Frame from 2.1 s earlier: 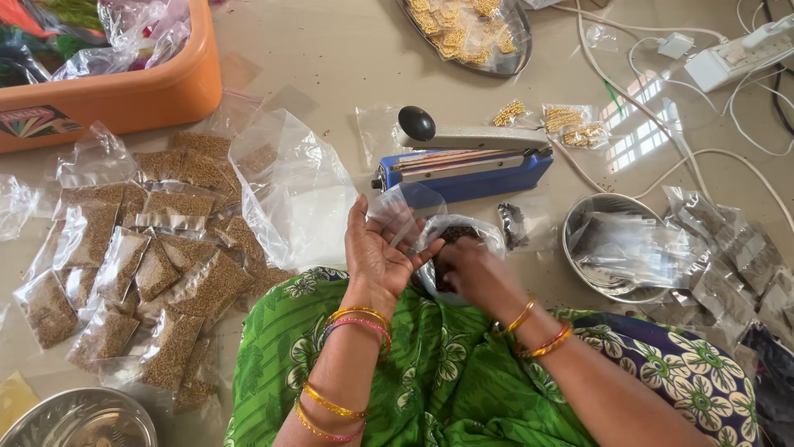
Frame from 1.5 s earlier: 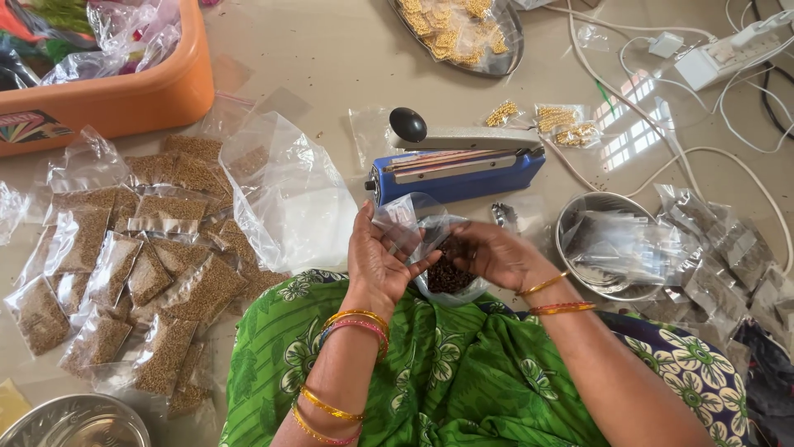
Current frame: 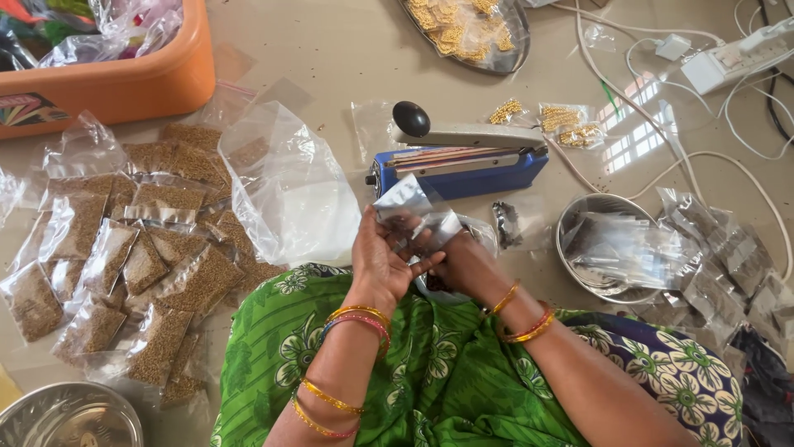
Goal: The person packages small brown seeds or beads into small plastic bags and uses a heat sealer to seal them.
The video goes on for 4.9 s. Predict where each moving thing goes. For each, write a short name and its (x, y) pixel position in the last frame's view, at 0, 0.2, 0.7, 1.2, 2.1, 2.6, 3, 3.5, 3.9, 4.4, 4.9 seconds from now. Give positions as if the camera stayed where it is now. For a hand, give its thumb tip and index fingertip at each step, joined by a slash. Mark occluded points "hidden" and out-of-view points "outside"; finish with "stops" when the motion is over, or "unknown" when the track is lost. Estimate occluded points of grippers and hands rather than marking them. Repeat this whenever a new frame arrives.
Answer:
small clear plastic pouch: (413, 216) (411, 218) (444, 232) (453, 244) (515, 222) (510, 213) stops
large clear bag of empty pouches: (292, 189) (292, 189) (292, 189) (292, 189) (292, 189) (302, 198) (305, 201) (303, 201) (307, 203) (304, 212) (299, 210)
left hand: (369, 210)/(403, 217) (367, 211)/(402, 217) (404, 210)/(440, 225) (422, 216)/(457, 230) (238, 193)/(240, 169) (276, 158)/(281, 154) (321, 190)/(315, 181) (286, 183)/(286, 179) (291, 176)/(289, 175) (332, 230)/(316, 203) (316, 201)/(306, 197)
right hand: (438, 266)/(443, 251) (454, 252)/(453, 246) (469, 213)/(458, 235) (458, 219)/(457, 240) (544, 189)/(542, 183) (504, 248)/(507, 236) (494, 254)/(495, 234) (489, 257)/(491, 234) stops

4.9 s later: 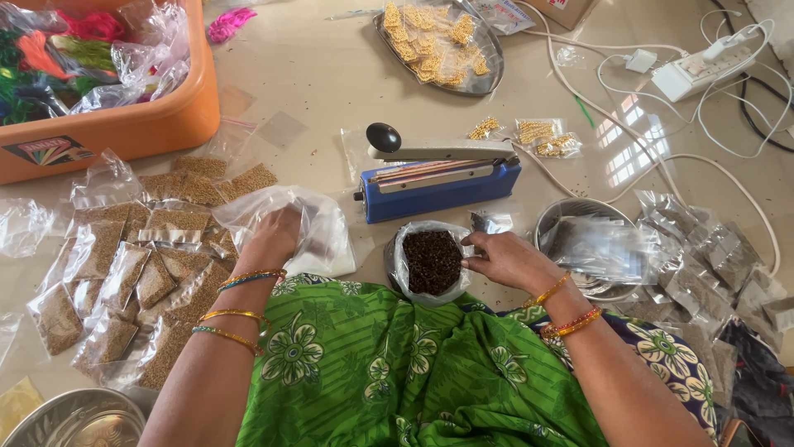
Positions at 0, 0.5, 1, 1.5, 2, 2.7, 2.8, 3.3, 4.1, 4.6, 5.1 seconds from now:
stack of empty plastic pouches: hidden hidden hidden hidden (363, 298) (414, 388) (413, 390) (415, 392) (417, 385) (421, 408) (433, 421)
large clear bag of empty pouches: (295, 231) (272, 235) (214, 231) (210, 231) (182, 233) stops
left hand: (308, 221)/(300, 219) (308, 268)/(284, 215) (245, 238)/(209, 210) (195, 225)/(192, 232) (319, 310)/(332, 321) (368, 408)/(394, 389) (369, 407)/(391, 382) (393, 415)/(395, 374) (398, 422)/(391, 371) (390, 429)/(347, 364) (411, 420)/(407, 408)
right hand: (464, 263)/(467, 243) (463, 264)/(467, 245) (463, 266)/(464, 244) (463, 263)/(466, 243) (502, 228)/(465, 232) (456, 393)/(449, 337) (454, 403)/(446, 344) (466, 415)/(451, 355) (452, 396)/(435, 368) (443, 406)/(439, 397) (450, 436)/(449, 407)

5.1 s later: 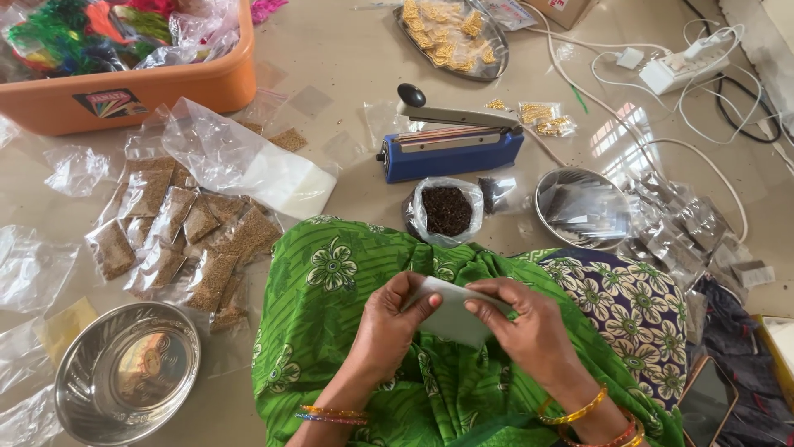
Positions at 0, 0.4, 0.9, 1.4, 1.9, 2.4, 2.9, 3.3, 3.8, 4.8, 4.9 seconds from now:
small clear plastic pouch: hidden hidden hidden hidden hidden hidden (444, 311) (450, 311) (457, 233) (384, 165) (385, 164)
stack of empty plastic pouches: (454, 312) (455, 313) (454, 311) (440, 299) (446, 322) (448, 319) (442, 331) (447, 331) (437, 329) stops
left hand: (439, 300)/(435, 294) (430, 294)/(429, 279) (424, 286)/(428, 279) (424, 293)/(423, 271) (443, 299)/(438, 288) (437, 290)/(432, 284) (445, 302)/(444, 293) (430, 305)/(428, 303) (490, 226)/(468, 223) (350, 143)/(377, 158) (346, 146)/(376, 159)
right hand: (471, 306)/(470, 288) (483, 299)/(479, 294) (477, 305)/(477, 291) (485, 327)/(465, 322) (465, 305)/(466, 302) (470, 297)/(472, 294) (464, 320)/(463, 313) (469, 313)/(474, 301) (445, 312)/(471, 269) (472, 186)/(481, 193) (472, 186)/(479, 188)

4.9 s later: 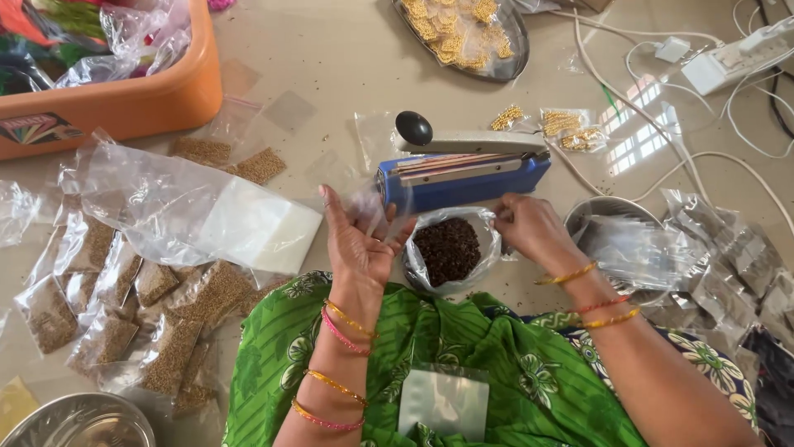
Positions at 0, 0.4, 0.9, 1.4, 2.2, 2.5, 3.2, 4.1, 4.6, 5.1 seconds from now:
small clear plastic pouch: (378, 209) (381, 220) (391, 224) (389, 222) (439, 240) (431, 242) (436, 241) (441, 231) (440, 227) (445, 225)
left hand: (325, 191)/(367, 197) (316, 194)/(369, 209) (352, 198)/(389, 212) (349, 197)/(383, 209) (401, 215)/(442, 232) (419, 224)/(458, 234) (430, 221)/(454, 228) (422, 216)/(444, 222) (420, 217)/(439, 217) (424, 218)/(433, 217)
right hand: (488, 225)/(496, 225) (442, 261)/(442, 240) (457, 247)/(452, 239) (446, 246)/(446, 241) (447, 239)/(449, 227) (457, 211)/(451, 243) (461, 210)/(457, 245) (464, 202)/(452, 231) (480, 190)/(463, 213) (465, 222)/(466, 214)

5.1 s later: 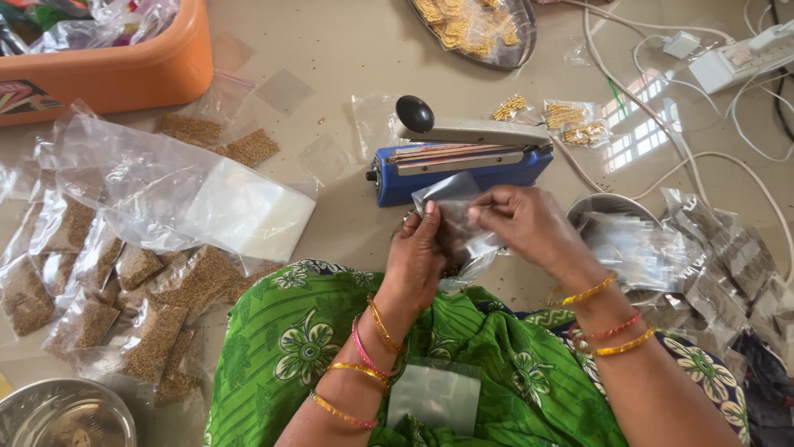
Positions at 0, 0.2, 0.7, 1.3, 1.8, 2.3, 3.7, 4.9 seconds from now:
small clear plastic pouch: (454, 216) (523, 210) (507, 222) (513, 209) stops
open plastic bag of dark seeds: (452, 251) (452, 251) (446, 239) (441, 234) (445, 227) (432, 218) (440, 226) (434, 233)
left hand: (428, 207)/(437, 207) (431, 214)/(402, 199) (415, 242)/(428, 231) (396, 233)/(406, 206) (423, 222)/(412, 199) (387, 213)/(394, 201) (404, 206)/(399, 207) (396, 232)/(404, 203)
right hand: (472, 214)/(472, 206) (538, 183)/(536, 183) (515, 194)/(535, 188) (491, 221)/(495, 225) (476, 220)/(485, 228) (473, 212)/(477, 210) (463, 204)/(467, 204) (452, 270)/(458, 266)

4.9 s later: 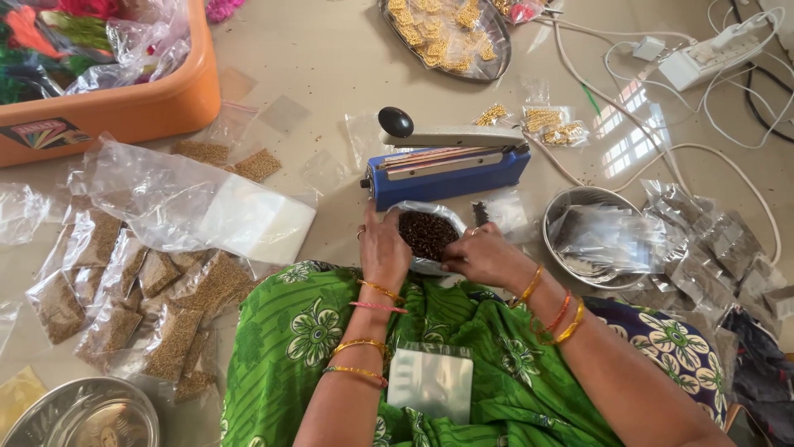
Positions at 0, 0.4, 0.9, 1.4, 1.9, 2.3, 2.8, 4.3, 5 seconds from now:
small clear plastic pouch: hidden hidden hidden (456, 407) (459, 363) (454, 222) (366, 205) (388, 222) (426, 232)
left hand: (394, 238)/(400, 211) (436, 388)/(430, 354) (434, 401)/(439, 398) outside/(462, 420) (456, 393)/(462, 382) (458, 195)/(461, 207) (331, 196)/(359, 199) (357, 203)/(382, 214) (398, 218)/(432, 229)
right hand: (446, 270)/(453, 267) (473, 314)/(465, 299) outside/(463, 409) (483, 437)/(500, 419) (463, 420)/(453, 389) (438, 293)/(453, 199) (434, 234)/(432, 229) (435, 236)/(430, 234) (432, 215)/(430, 241)

